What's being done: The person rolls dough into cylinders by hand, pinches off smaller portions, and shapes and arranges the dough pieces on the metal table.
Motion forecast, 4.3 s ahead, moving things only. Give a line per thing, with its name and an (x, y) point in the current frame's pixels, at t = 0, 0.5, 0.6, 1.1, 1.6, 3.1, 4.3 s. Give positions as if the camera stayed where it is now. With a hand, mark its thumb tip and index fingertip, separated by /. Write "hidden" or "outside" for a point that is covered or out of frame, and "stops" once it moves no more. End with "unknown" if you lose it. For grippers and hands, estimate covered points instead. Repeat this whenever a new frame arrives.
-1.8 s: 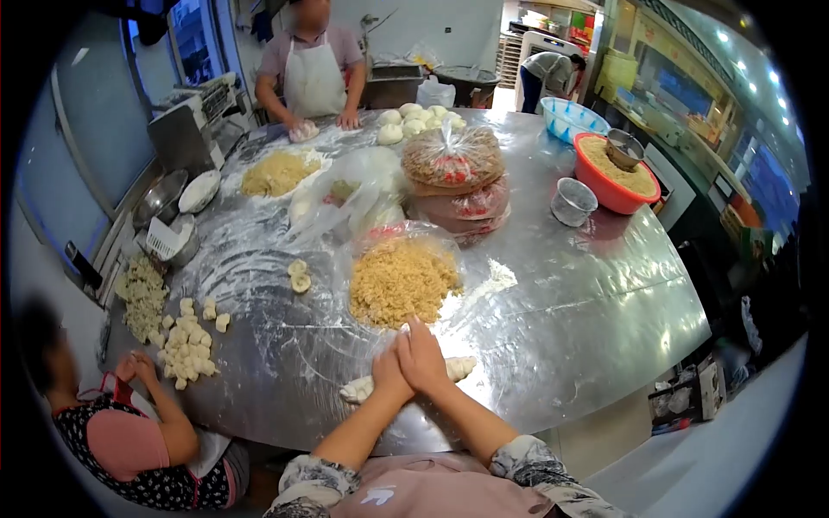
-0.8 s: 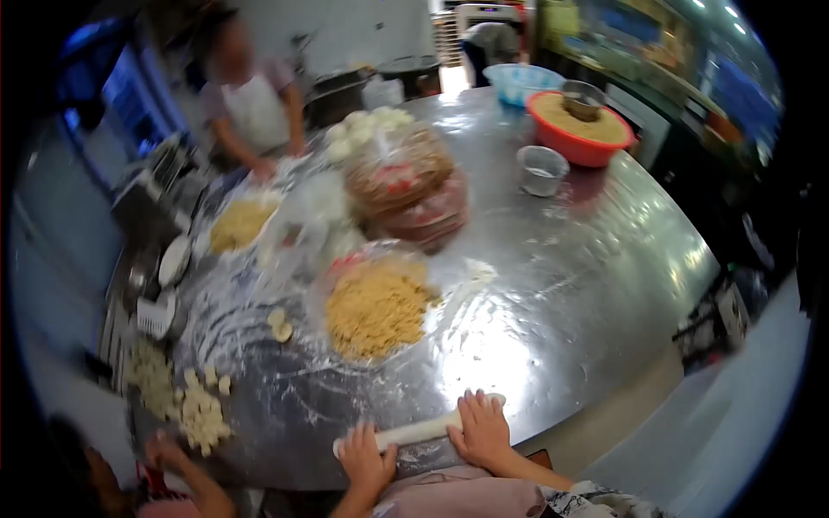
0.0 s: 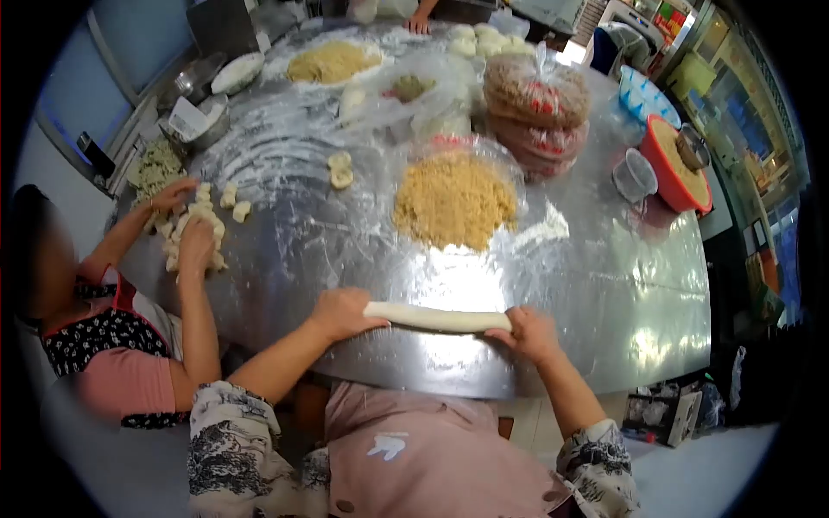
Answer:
long white dough log: (437, 319) (440, 317) (440, 311) (438, 314) (454, 321) (447, 318) (449, 326)
left hand: (386, 323)/(363, 306) (393, 324)/(380, 297) (387, 321)/(366, 301) (459, 342)/(458, 308) (456, 347)/(452, 303) (437, 319)/(431, 290) (398, 304)/(382, 272)
right hand: (487, 335)/(512, 323) (480, 334)/(503, 311) (489, 330)/(514, 319) (451, 349)/(468, 299) (467, 341)/(479, 317) (445, 309)/(463, 286) (501, 326)/(521, 305)

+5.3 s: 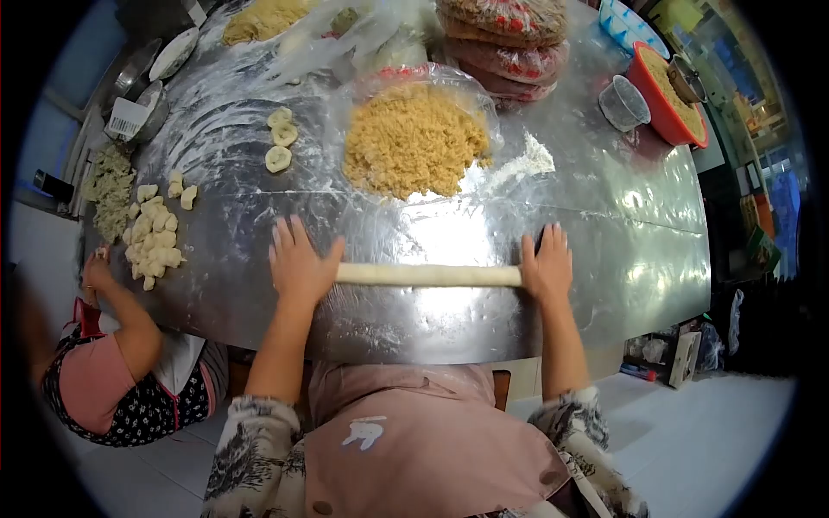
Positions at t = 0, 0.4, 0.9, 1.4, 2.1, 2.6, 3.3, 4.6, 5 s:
long white dough log: (427, 276) (425, 320) (416, 265) (430, 271) (419, 255) (426, 269) (438, 255) (416, 262) (415, 314)
left hand: (332, 240)/(294, 216) (339, 326)/(323, 292) (465, 227)/(453, 188) (418, 246)/(394, 212) (364, 222)/(338, 198) (333, 242)/(304, 212) (309, 216)/(275, 200) (363, 237)/(333, 212) (343, 322)/(313, 284)
right hand: (529, 240)/(550, 227) (513, 336)/(527, 308) (472, 211)/(490, 192) (488, 244)/(522, 229) (520, 227)/(543, 218) (524, 232)/(547, 225) (525, 223)/(545, 215) (425, 227)/(464, 205) (467, 321)/(491, 288)

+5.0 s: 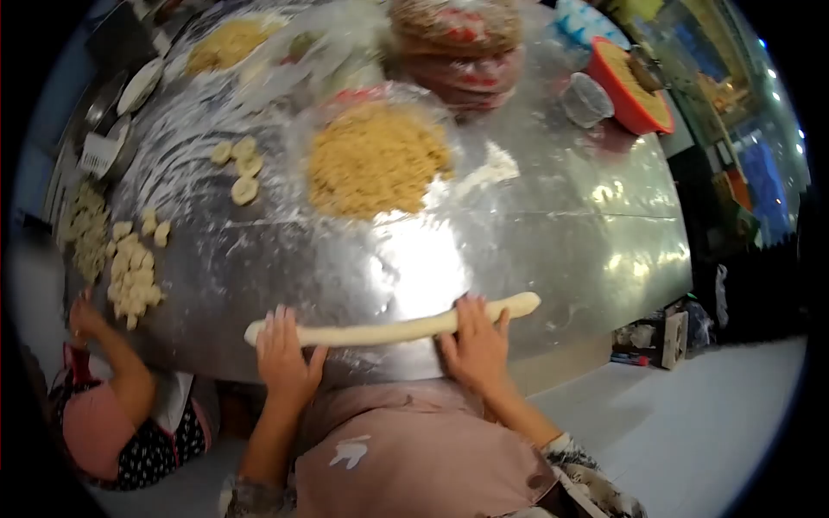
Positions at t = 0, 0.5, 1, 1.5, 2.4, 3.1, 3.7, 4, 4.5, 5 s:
long white dough log: (391, 333) (385, 323) (390, 284) (401, 286) (301, 358) (333, 351) (332, 354) (327, 355) (328, 349) (331, 349)
left hand: (322, 347)/(289, 312) (314, 327)/(286, 293) (294, 263)/(262, 239) (336, 276)/(312, 245) (386, 346)/(369, 296) (454, 333)/(449, 324) (447, 328)/(447, 283) (450, 326)/(449, 312) (453, 319)/(434, 252) (441, 325)/(440, 309)
right hand: (443, 335)/(464, 300) (469, 321)/(486, 292) (491, 249)/(509, 229) (498, 262)/(509, 243) (422, 321)/(422, 304) (449, 292)/(461, 295) (442, 311)/(445, 300) (439, 304)/(449, 298) (465, 291)/(471, 267) (432, 302)/(441, 302)

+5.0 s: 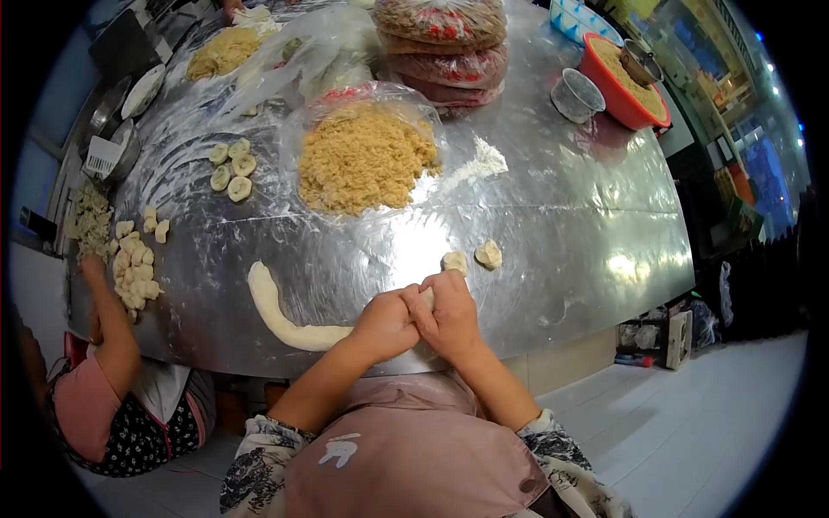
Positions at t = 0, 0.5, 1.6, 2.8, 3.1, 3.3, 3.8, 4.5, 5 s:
long white dough log: (315, 338) (330, 327) (340, 318) (354, 320) (352, 318) (352, 318) (362, 320) (353, 317) (353, 318)
left hand: (425, 316)/(426, 301) (440, 307)/(428, 245) (446, 311)/(430, 240) (456, 319)/(443, 243) (432, 317)/(445, 267) (434, 311)/(438, 287) (449, 326)/(446, 307) (434, 316)/(436, 296) (445, 321)/(438, 281)
right hand: (414, 291)/(423, 292) (459, 269)/(472, 250) (468, 267)/(485, 241) (491, 262)/(509, 241) (432, 290)/(434, 280) (425, 292)/(433, 282) (485, 247)/(503, 245) (416, 296)/(424, 285) (493, 243)/(517, 230)

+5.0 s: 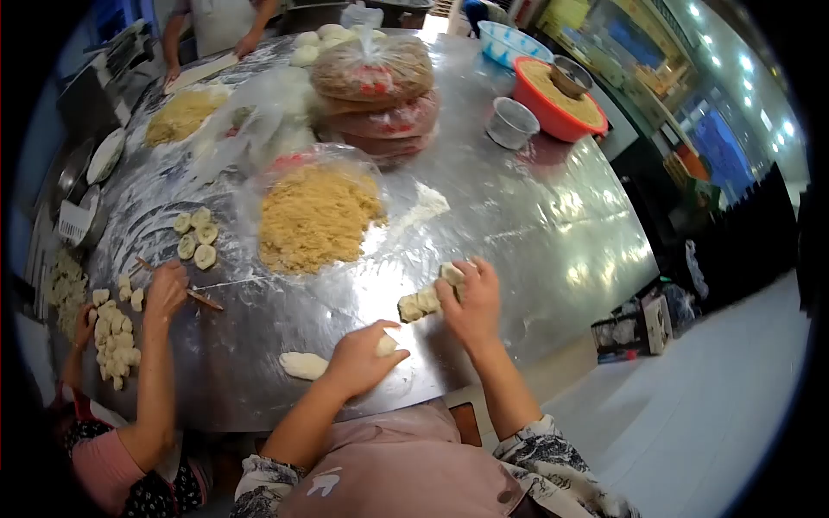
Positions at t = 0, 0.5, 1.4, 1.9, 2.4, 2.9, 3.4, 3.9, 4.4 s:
long white dough log: (324, 366) (328, 363) (326, 363) (334, 364) (355, 357) (357, 360) (387, 343) (384, 350) (393, 355)
left hand: (407, 358)/(395, 324) (390, 348)/(390, 323) (389, 350)/(382, 296) (396, 356)/(395, 349) (400, 349)/(374, 284) (397, 356)/(400, 349) (402, 350)/(375, 287) (389, 362)/(395, 347) (410, 368)/(408, 347)
right hand: (439, 281)/(460, 265) (379, 337)/(381, 325) (377, 341)/(376, 332) (376, 330)/(389, 324) (382, 347)/(383, 320) (373, 334)/(387, 331) (387, 339)/(393, 312) (366, 346)/(377, 335) (429, 288)/(444, 276)

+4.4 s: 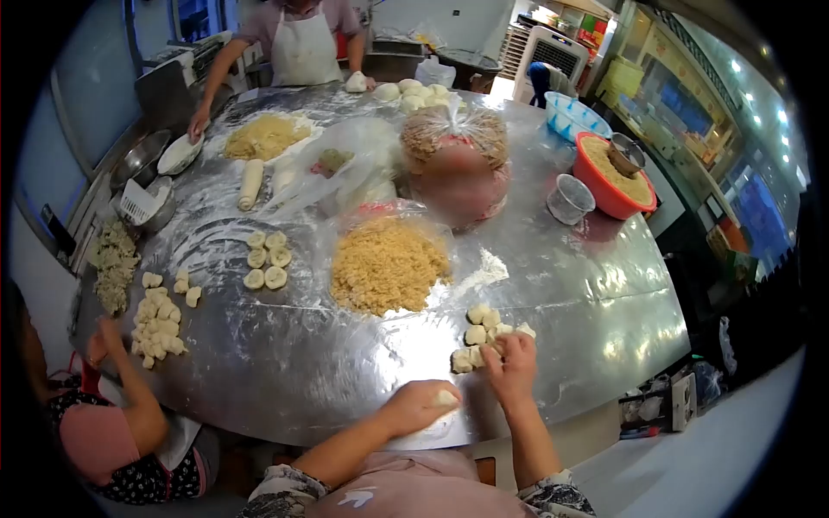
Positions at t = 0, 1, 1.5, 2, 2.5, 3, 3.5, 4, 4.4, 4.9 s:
long white dough log: (443, 398) (443, 400) (428, 396) (430, 397) (431, 396) (425, 395) (431, 402) (532, 357) hidden hidden
bunch of small dough pieces: hidden (497, 336) (497, 336) (497, 336) (497, 336) (497, 336) (497, 336) (497, 336) (496, 331) (465, 347)
left hand: (456, 411)/(458, 393) (457, 414)/(450, 410) (447, 402)/(437, 344) (442, 405)/(444, 392) (445, 406)/(440, 367) (429, 412)/(434, 390) (433, 418)/(435, 414) (425, 396)/(424, 368) (463, 384)/(453, 315) (467, 370)/(474, 330)
right hand: (486, 344)/(500, 335) (456, 356)/(469, 359) (429, 386)/(432, 376) (421, 390)/(433, 384) (476, 359)/(501, 337) (417, 395)/(424, 381) (414, 399)/(428, 393) (522, 352)/(530, 349) (505, 372)/(528, 317) (485, 371)/(473, 329)

